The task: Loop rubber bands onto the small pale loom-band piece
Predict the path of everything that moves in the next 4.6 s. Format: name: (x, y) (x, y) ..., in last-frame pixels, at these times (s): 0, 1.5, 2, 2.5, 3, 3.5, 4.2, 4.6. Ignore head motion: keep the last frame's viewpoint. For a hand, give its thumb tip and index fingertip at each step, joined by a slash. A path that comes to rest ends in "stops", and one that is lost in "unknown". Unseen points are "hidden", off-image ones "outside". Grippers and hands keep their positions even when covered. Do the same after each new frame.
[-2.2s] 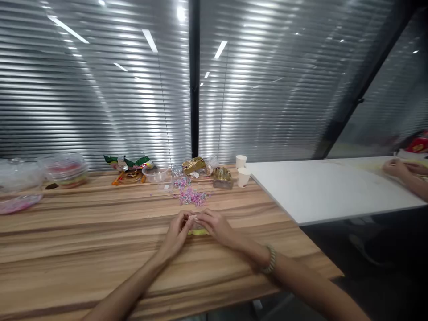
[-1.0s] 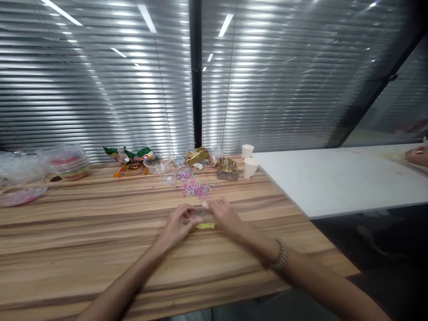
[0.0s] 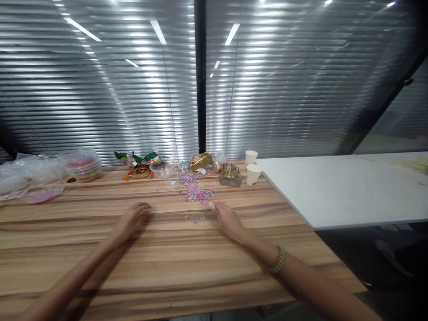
small pale loom-band piece: (211, 206) (211, 213) (214, 209) (209, 213) (203, 216) (208, 207) (201, 219) (203, 220)
left hand: (160, 212)/(163, 211) (202, 215)/(202, 218) (205, 219)/(202, 222) (201, 215)/(204, 213) (204, 222)/(206, 212) (205, 219)/(209, 219) (200, 213)/(200, 217) (203, 215)/(202, 217)
right hand: (215, 209)/(211, 209) (204, 217)/(204, 213) (206, 212)/(208, 214) (205, 217)/(206, 217) (208, 221)/(201, 219) (210, 211)/(209, 216) (208, 221)/(205, 220) (208, 222)/(202, 223)

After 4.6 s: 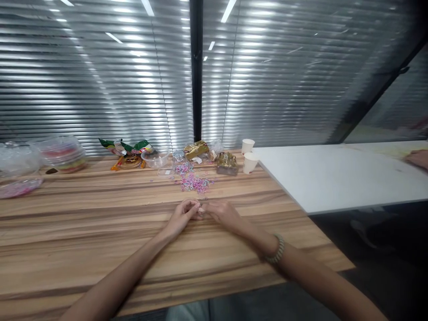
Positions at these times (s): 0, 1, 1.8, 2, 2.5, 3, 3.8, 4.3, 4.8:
small pale loom-band piece: (201, 210) (209, 200) (215, 192) (215, 195) (212, 199) stops
small pink rubber band: hidden hidden hidden (189, 193) (203, 202) (200, 199) (203, 202) stops
left hand: (201, 206)/(200, 208) (203, 210)/(202, 209) (189, 191)/(192, 188) (191, 194)/(190, 193) (205, 204)/(205, 200) (199, 198)/(197, 197) (201, 200)/(202, 199) (204, 204)/(205, 204) (205, 203)/(208, 207)
right hand: (206, 212)/(200, 213) (208, 198)/(207, 204) (212, 194)/(210, 196) (207, 200)/(208, 197) (205, 203)/(205, 204) stops

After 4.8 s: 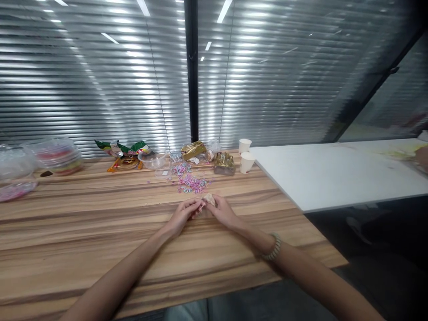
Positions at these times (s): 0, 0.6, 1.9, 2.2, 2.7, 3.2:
small pale loom-band piece: (209, 199) (203, 201) (206, 197) (197, 209) (203, 204) (202, 201)
left hand: (202, 203)/(205, 207) (200, 206)/(199, 195) (200, 204)/(199, 213) (199, 199)/(197, 209) (202, 209)/(206, 209) (199, 207)/(199, 209)
right hand: (203, 202)/(204, 205) (205, 202)/(204, 211) (207, 200)/(204, 206) (203, 213)/(196, 217) (203, 207)/(202, 215) (204, 206)/(205, 213)

